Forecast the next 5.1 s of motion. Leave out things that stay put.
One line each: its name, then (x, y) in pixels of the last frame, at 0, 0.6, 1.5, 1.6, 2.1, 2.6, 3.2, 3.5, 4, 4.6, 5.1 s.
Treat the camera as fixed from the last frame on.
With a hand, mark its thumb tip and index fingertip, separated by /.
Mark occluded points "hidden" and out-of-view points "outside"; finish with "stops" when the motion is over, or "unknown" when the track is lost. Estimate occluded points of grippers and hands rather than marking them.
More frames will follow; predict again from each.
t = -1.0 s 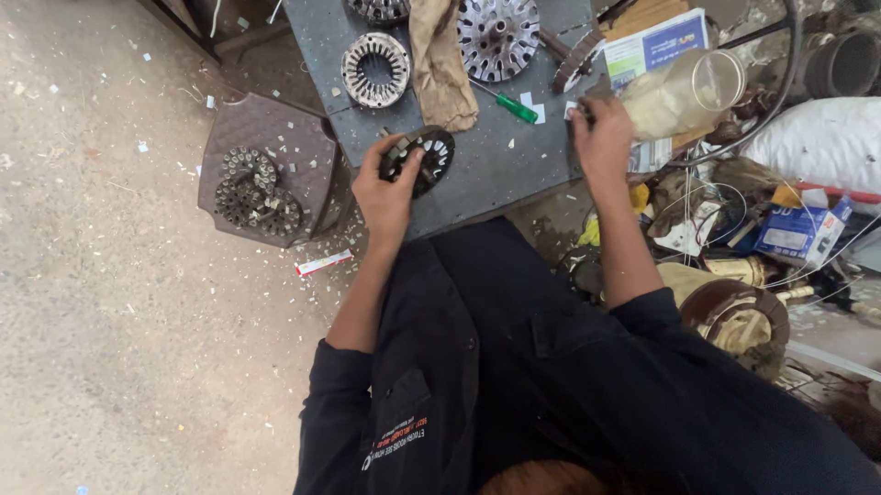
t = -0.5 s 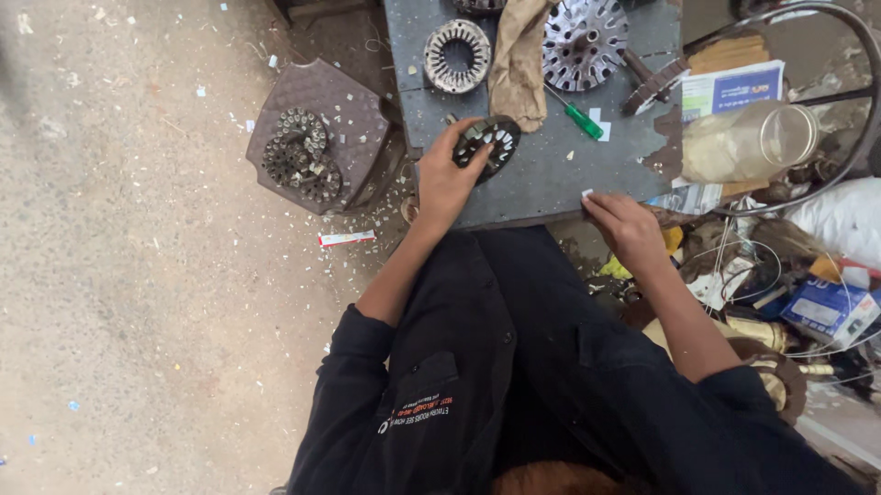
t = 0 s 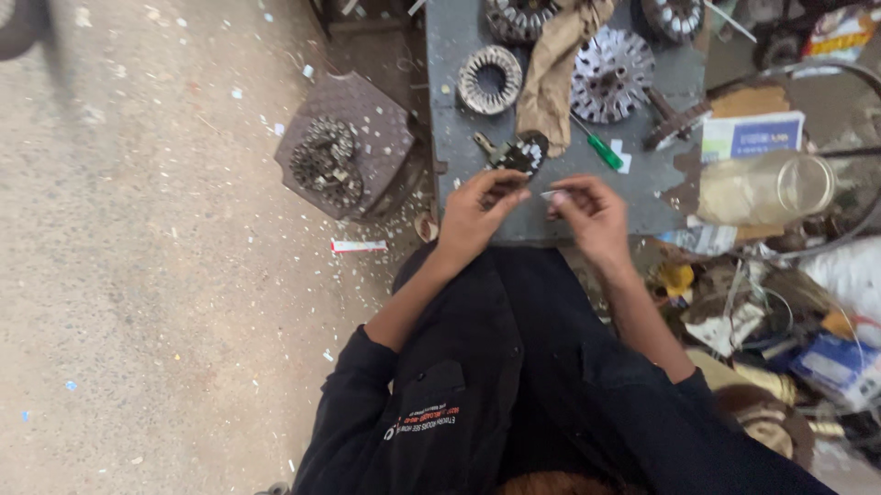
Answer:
black slotted motor stator with shaft: (520, 157) (520, 157) (520, 157) (514, 160) (518, 163) (528, 163) (505, 165) stops
small white insulation paper piece: (548, 195) (514, 177) (516, 186) (536, 163) hidden hidden hidden hidden hidden hidden hidden
small white insulation paper piece: (624, 162) (624, 162) (624, 162) (624, 162) (624, 162) (624, 162) (624, 162) (624, 162) (614, 172) (507, 181) (478, 204)
left hand: (519, 195)/(517, 179) (504, 182)/(507, 177) (499, 180)/(499, 169) (487, 163)/(485, 150) (505, 160)/(510, 142) (508, 162)/(510, 145) (502, 159)/(486, 138) (494, 164)/(480, 144) (500, 164)/(485, 145) (502, 181)/(505, 171) (486, 193)/(484, 187)
right hand: (561, 195)/(559, 185) (521, 182)/(522, 165) (527, 185)/(531, 171) (539, 170)/(544, 159) (528, 154)/(532, 148) (530, 155)/(535, 154) (643, 162)/(645, 154) (627, 172)/(629, 164) (614, 182)/(623, 170) (526, 181)/(528, 163) (495, 191)/(494, 180)

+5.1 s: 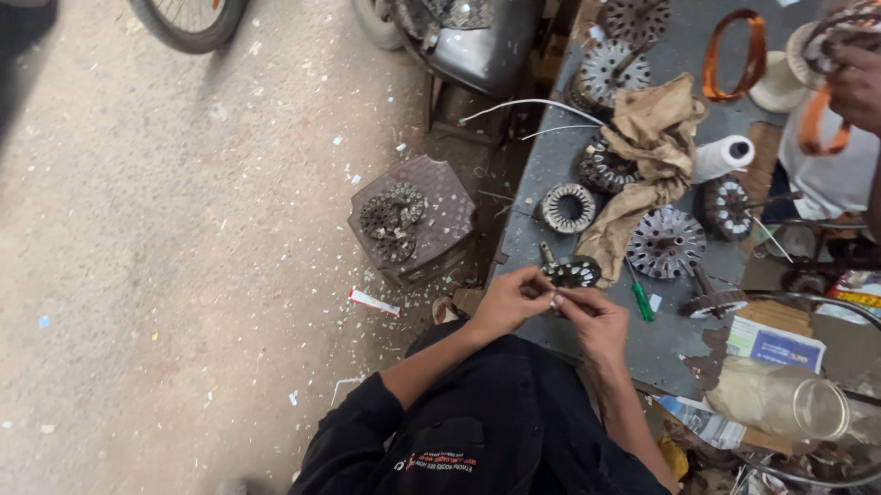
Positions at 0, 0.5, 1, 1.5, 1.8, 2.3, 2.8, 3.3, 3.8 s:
small white insulation paper piece: (555, 300) (564, 291) (598, 280) (589, 266) (586, 265) hidden hidden hidden hidden
small white insulation paper piece: (655, 302) (655, 302) (655, 302) (655, 302) (655, 302) (655, 302) (655, 302) (643, 330) (626, 364)
left hand: (552, 297)/(550, 291) (554, 284)/(555, 279) (557, 275)/(560, 265) (562, 273)/(567, 263) (562, 272)/(567, 263) (565, 278)/(566, 260) (566, 277)/(562, 258) (573, 270)/(573, 246) (580, 270)/(580, 248)
right hand: (558, 298)/(559, 288) (567, 301)/(572, 284) (588, 292)/(596, 285) (581, 280)/(587, 275) (578, 279)/(585, 274) (584, 281)/(590, 277) (651, 313)/(653, 307) (635, 358)/(641, 334) (626, 387)/(625, 368)

